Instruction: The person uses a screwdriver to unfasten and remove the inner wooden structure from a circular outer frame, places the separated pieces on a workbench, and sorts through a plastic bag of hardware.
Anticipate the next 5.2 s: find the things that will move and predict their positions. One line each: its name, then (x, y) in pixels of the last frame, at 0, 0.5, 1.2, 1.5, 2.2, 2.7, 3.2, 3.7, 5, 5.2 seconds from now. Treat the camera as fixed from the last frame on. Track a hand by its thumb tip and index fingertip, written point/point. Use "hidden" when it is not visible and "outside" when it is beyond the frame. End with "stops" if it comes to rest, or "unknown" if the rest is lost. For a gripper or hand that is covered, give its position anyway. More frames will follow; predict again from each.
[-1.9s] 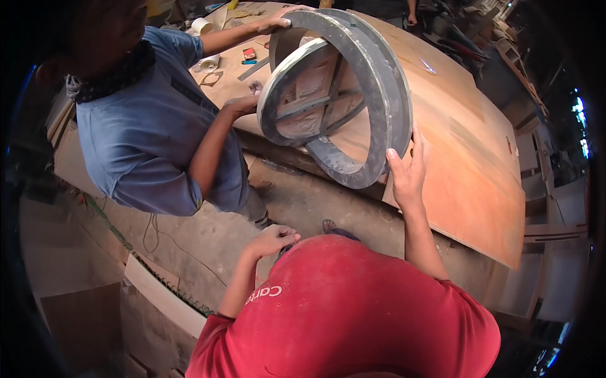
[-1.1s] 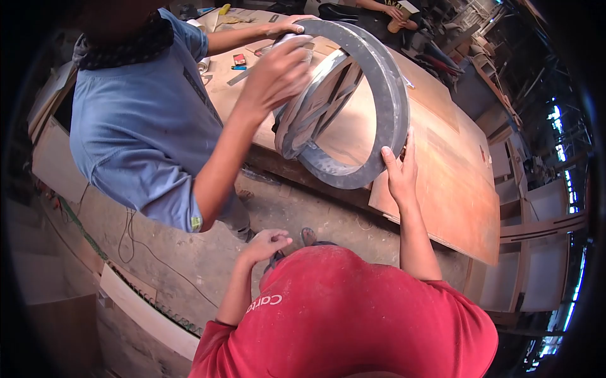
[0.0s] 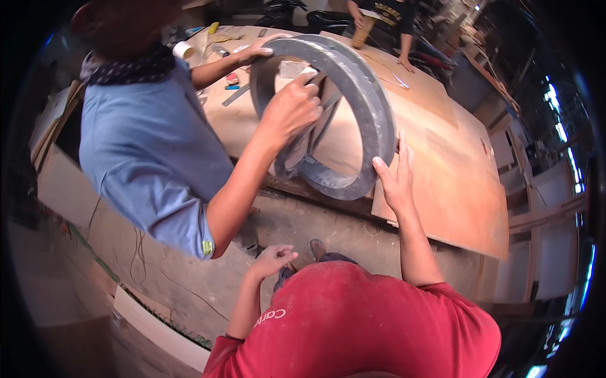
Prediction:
grey round outer window frame: (324, 115) (310, 117) hidden hidden hidden hidden hidden hidden hidden hidden
left hand: (296, 256)/(291, 249) (304, 272)/(289, 278) (458, 272)/(452, 272) (498, 280)/(493, 283) (512, 314)/(508, 314) (520, 327)/(518, 326) unknown
right hand: (375, 160)/(403, 134) (377, 260)/(375, 257) (451, 298)/(450, 298) (486, 302)/(484, 303) (456, 343)/(451, 345) (515, 353)/(514, 354) unknown

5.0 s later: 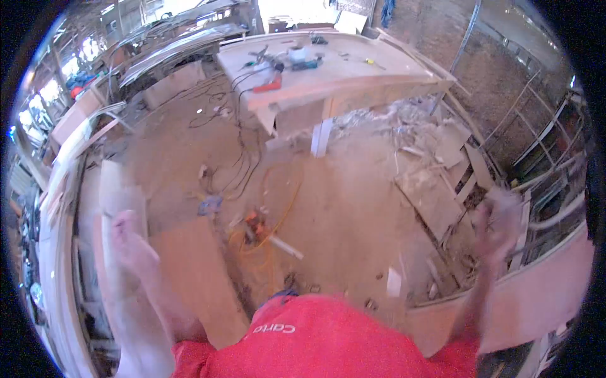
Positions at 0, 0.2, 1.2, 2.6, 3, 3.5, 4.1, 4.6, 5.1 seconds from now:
green-handled screwdriver: (252, 63) (252, 63) (252, 63) (319, 120) (315, 143) (377, 252) outside hidden hidden
small black screwdriver: hidden hidden hidden hidden hidden (333, 250) outside hidden hidden
clear plastic bag of hardware: (264, 76) (264, 76) (264, 76) (253, 58) (269, 95) (345, 262) outside hidden hidden
left hand: (123, 218)/(126, 215) (209, 126)/(209, 127) (253, 60)/(250, 59) (321, 113)/(315, 119) (307, 133)/(313, 135) (362, 248)/(358, 257) outside unknown
right hand: (486, 205)/(492, 195) (417, 222)/(420, 221) (360, 93)/(363, 95) (258, 51)/(261, 51) (268, 79)/(265, 79) (345, 241)/(337, 251) outside unknown

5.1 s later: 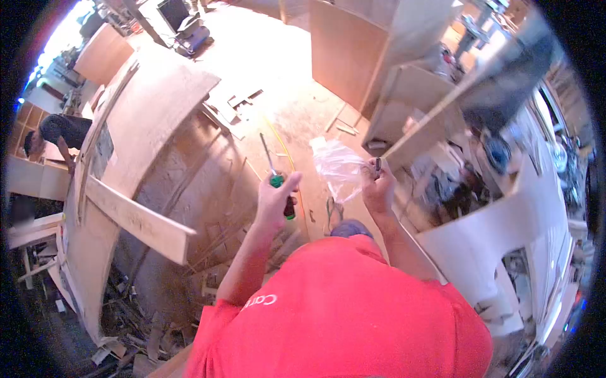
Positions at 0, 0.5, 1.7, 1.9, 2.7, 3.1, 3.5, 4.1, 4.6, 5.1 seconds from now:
green-handled screwdriver: (277, 181) (251, 35) outside outside outside outside outside outside outside outside
small black screwdriver: (378, 166) (288, 22) outside outside outside outside stops
clear plastic bag of hardware: (339, 166) (275, 45) outside outside outside stops
left hand: (300, 173)/(289, 178) (261, 33)/(255, 34) outside outside outside outside outside outside outside outside
right hand: (365, 162)/(370, 163) (280, 28)/(284, 25) outside outside outside outside outside outside outside outside

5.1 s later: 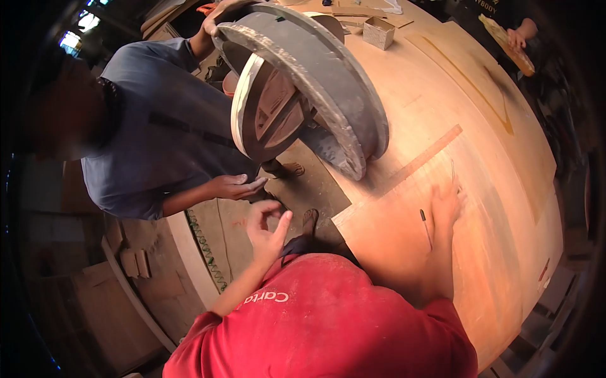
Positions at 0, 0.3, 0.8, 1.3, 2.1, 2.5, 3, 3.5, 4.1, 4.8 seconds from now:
grey round outer window frame: (305, 87) (311, 87) (322, 94) (320, 93) (334, 92) (338, 92) (334, 94) (333, 93) (329, 96) (309, 109)
round inner window sash with cross bars: (272, 109) (270, 105) (275, 101) (293, 93) (311, 107) stops
green-handled screwdriver: (454, 178) (446, 203) stops
left hand: (289, 216)/(275, 201) (258, 145)/(223, 129) (233, 123)/(220, 115) (241, 92)/(223, 78) (230, 108)/(227, 72) (233, 102)/(234, 79) (236, 97)/(232, 78) (235, 96)/(231, 80) (215, 117)/(218, 84) (205, 181)/(207, 135)
right hand: (441, 187)/(455, 174) (317, 142)/(373, 84) (320, 133)/(376, 92) (349, 130)/(389, 87) (358, 111)/(388, 71) (364, 116)/(393, 79) (375, 145)/(395, 91) (373, 144)/(395, 94) (388, 119)/(403, 91) (369, 111)/(382, 76)

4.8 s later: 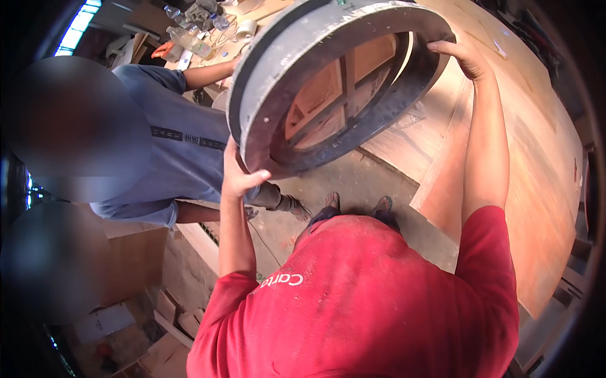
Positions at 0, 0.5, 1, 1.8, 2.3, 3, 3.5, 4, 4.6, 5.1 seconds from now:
grey round outer window frame: (339, 87) (314, 123) (349, 76) (367, 34) (332, 15) (342, 23) (343, 22) (349, 26) (343, 15) (347, 16)
round inner window sash with cross bars: (341, 94) (349, 80) (360, 81) (371, 86) (353, 56) (359, 66) (359, 68) (354, 68) stops
left hand: (269, 174)/(250, 122) (301, 208)/(281, 146) (287, 81)/(273, 55) (271, 33)/(289, 26) (241, 4)/outside outside outside outside (271, 34)/outside (264, 30)/outside
right hand: (434, 48)/(423, 20) (269, 157)/(336, 101) (399, 42)/(416, 35) (426, 11)/(426, 1) outside (416, 65)/(415, 82) (401, 69)/(402, 79) (403, 70)/(401, 74) (403, 66)/(407, 70) (401, 70)/(403, 73)

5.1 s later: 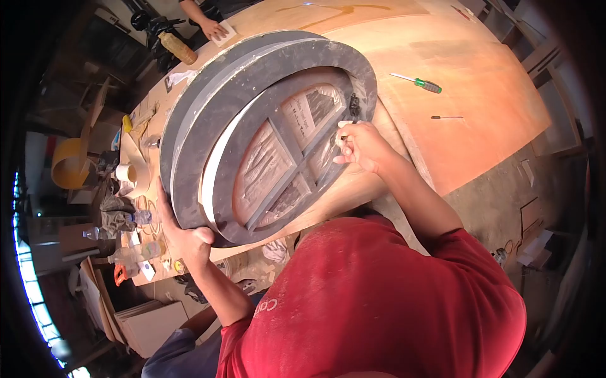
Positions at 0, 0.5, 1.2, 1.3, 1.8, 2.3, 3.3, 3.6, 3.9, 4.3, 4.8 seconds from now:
grey round outer window frame: (269, 137) (279, 135) (260, 130) (259, 129) (247, 130) (239, 134) (243, 137) (233, 149) (250, 149) (275, 141) (246, 149)
round inner window sash with cross bars: (289, 161) (294, 183) (280, 152) (291, 150) (282, 135) (282, 134) (265, 144) (255, 151) (273, 162) (300, 159) (263, 166)
left hand: (229, 234)/(158, 177) (215, 216)/(161, 181) (207, 182)/(161, 162) (206, 183)/(160, 164) (185, 183)/(161, 155) (183, 198)/(165, 155) (183, 209)/(162, 172) (195, 227)/(164, 184) (197, 244)/(157, 190) (218, 215)/(151, 158) (169, 225)/(140, 204)
right hand: (339, 129)/(340, 129) (331, 129)/(329, 129) (270, 229)/(278, 156) (298, 215)/(301, 154) (366, 116)/(361, 81) (354, 87)/(346, 62) (305, 135)/(331, 96) (259, 192)/(260, 143) (350, 140)/(380, 126) (340, 157)/(350, 131) (321, 144)/(352, 123)

